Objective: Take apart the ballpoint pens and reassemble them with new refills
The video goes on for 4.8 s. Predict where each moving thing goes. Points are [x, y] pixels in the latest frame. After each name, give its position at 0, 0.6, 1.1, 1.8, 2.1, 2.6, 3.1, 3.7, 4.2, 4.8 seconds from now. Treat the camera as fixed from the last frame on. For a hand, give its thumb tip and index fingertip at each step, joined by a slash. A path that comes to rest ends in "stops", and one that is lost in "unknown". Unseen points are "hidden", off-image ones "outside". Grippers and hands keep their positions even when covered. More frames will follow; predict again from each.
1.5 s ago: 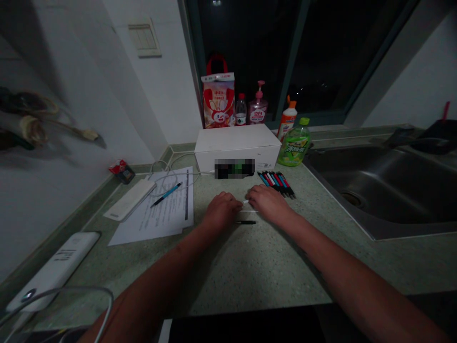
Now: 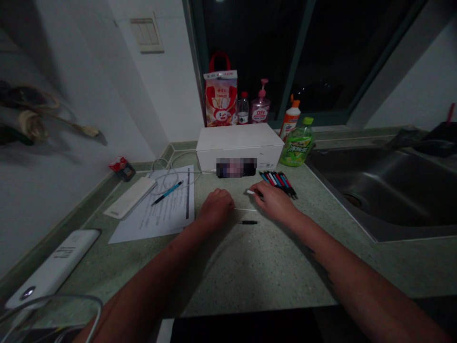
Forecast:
white ballpoint pen barrel: [252, 193] [252, 192] [239, 200] [248, 190] [248, 190] [242, 199] stops
thin pen refill: [243, 210] [235, 194] [232, 199] [239, 189] [238, 189] hidden hidden hidden hidden hidden
black pen grip section: [248, 222] [248, 222] [248, 222] [224, 191] [224, 191] [234, 199] stops
left hand: [230, 205]/[231, 208] [223, 194]/[224, 197] [233, 200]/[233, 198] [225, 193]/[227, 191] [224, 192]/[227, 190] [233, 201]/[236, 200] [232, 202]/[234, 202] [232, 199]/[230, 198] stops
right hand: [254, 194]/[251, 192] [255, 193]/[250, 191] [248, 202]/[236, 197] [256, 194]/[244, 188] [255, 194]/[243, 190] [248, 202]/[237, 198] [243, 202]/[239, 201] stops

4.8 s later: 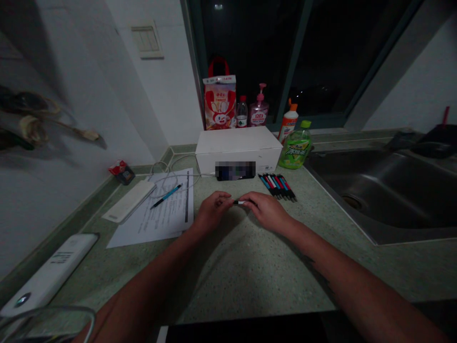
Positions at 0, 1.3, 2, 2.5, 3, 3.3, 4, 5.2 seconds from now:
white ballpoint pen barrel: [241, 202] [248, 198] [271, 169] [288, 182] stops
black pen grip section: [231, 202] [243, 212] [275, 178] hidden hidden hidden hidden hidden
blue ballpoint pen barrel: [170, 192] [170, 192] [170, 192] [172, 191] [174, 190] [178, 190] [240, 204] [245, 206]
black pen grip section: [157, 204] [157, 204] [157, 204] [157, 204] [182, 204] [196, 204] [230, 205] [231, 208]
left hand: [232, 202]/[230, 200] [244, 219]/[240, 216] [237, 207]/[236, 205] [186, 189]/[186, 183] [163, 198]/[159, 193] [172, 196]/[170, 193] [232, 204]/[233, 207] [234, 208]/[237, 207]
right hand: [243, 203]/[239, 203] [249, 188]/[247, 176] [269, 176]/[267, 170] [291, 183]/[289, 181] [281, 180]/[280, 177] [270, 182]/[267, 180] [242, 205]/[241, 205] [242, 208]/[241, 207]

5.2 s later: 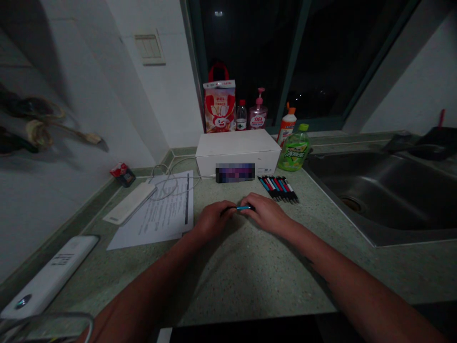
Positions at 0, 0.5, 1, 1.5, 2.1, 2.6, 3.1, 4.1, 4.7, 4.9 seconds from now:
black pen grip section: [231, 210] [231, 209] [231, 208] [224, 208] [219, 204] [221, 205] [226, 207] [227, 205] [238, 203] [238, 202]
thin pen refill: hidden hidden hidden [236, 204] [230, 201] [234, 201] [239, 206] [245, 217] stops
left hand: [234, 209]/[237, 209] [234, 210]/[237, 208] [233, 209]/[235, 210] [230, 208]/[232, 208] [222, 204]/[223, 206] [224, 205]/[226, 206] [230, 209]/[232, 204] [233, 208]/[233, 197] [231, 203]/[232, 204] [231, 203]/[232, 203]
right hand: [242, 209]/[241, 209] [240, 209]/[239, 209] [242, 209]/[241, 207] [247, 204]/[244, 202] [254, 206]/[247, 206] [246, 205]/[243, 201] [247, 203]/[247, 205] [245, 210]/[242, 205] [246, 200]/[247, 206] [245, 200]/[246, 204]

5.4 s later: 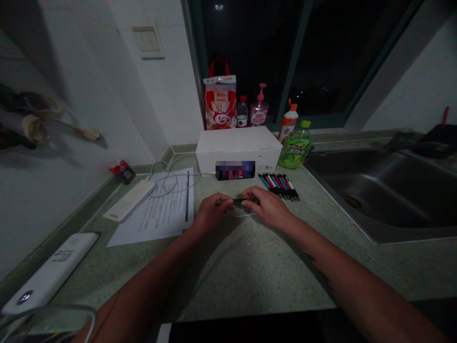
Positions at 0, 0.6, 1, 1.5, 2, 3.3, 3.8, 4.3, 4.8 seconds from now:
black pen grip section: [239, 201] [242, 202] [246, 203] [240, 228] [244, 213] [238, 204] [242, 203] [238, 202] [243, 202]
left hand: [232, 200]/[232, 204] [234, 202]/[234, 204] [229, 201]/[229, 202] [226, 212]/[229, 210] [228, 207]/[230, 207] [235, 207]/[236, 207] stops
right hand: [244, 202]/[244, 199] [240, 206]/[239, 197] [243, 207]/[242, 204] [241, 231]/[238, 222] [243, 217]/[242, 214] [241, 204]/[238, 204] [240, 208]/[238, 201] [241, 204]/[242, 206] [241, 207]/[240, 200]

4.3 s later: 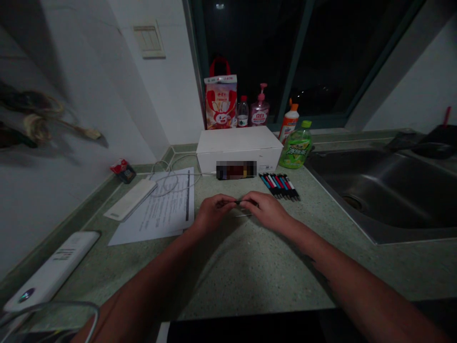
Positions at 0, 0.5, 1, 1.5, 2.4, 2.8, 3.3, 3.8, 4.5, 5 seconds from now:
blue ballpoint pen barrel: [246, 201] [246, 201] [246, 201] [246, 201] [246, 201] [246, 201] [249, 202] [248, 205] [249, 197] [253, 194]
black pen grip section: [239, 202] [243, 202] [239, 204] [247, 223] stops
thin pen refill: [245, 214] [245, 214] [245, 214] [245, 214] [241, 212] [240, 212] [246, 211] [246, 211] [246, 211] [235, 194]
left hand: [234, 204]/[235, 203] [234, 204]/[234, 203] [234, 205]/[235, 203] [240, 224]/[243, 223] [227, 209]/[228, 214] [228, 210]/[230, 214] [238, 210]/[240, 208] [238, 209]/[240, 210] [234, 207]/[236, 204] [222, 196]/[224, 199]
right hand: [241, 204]/[242, 206] [241, 207]/[240, 200] [241, 205]/[242, 205] [248, 208]/[251, 209] [255, 211]/[254, 213] [255, 211]/[254, 213] [248, 204]/[248, 201] [251, 205]/[251, 203] [250, 202]/[246, 198] [256, 197]/[252, 193]

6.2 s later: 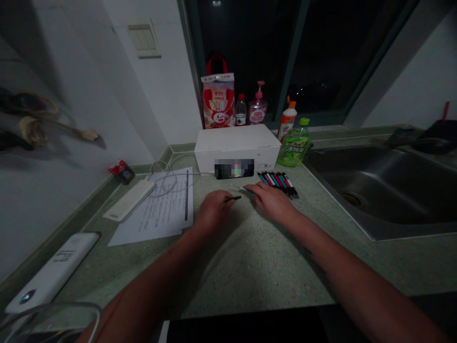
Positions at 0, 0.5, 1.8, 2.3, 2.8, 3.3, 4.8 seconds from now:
blue ballpoint pen barrel: [248, 191] [246, 193] [241, 200] [242, 198] [242, 198] [241, 199] [247, 195]
black pen grip section: [233, 198] [221, 193] [231, 200] [231, 199] [229, 198] [230, 199] [242, 208]
left hand: [232, 202]/[234, 200] [220, 194]/[221, 193] [229, 199]/[229, 201] [227, 196]/[228, 199] [229, 199]/[228, 197] [228, 199]/[228, 196] [241, 216]/[240, 215]
right hand: [256, 196]/[244, 188] [255, 198]/[242, 191] [245, 200]/[239, 200] [246, 199]/[240, 198] [246, 200]/[239, 199] [245, 200]/[239, 200] [251, 185]/[246, 176]

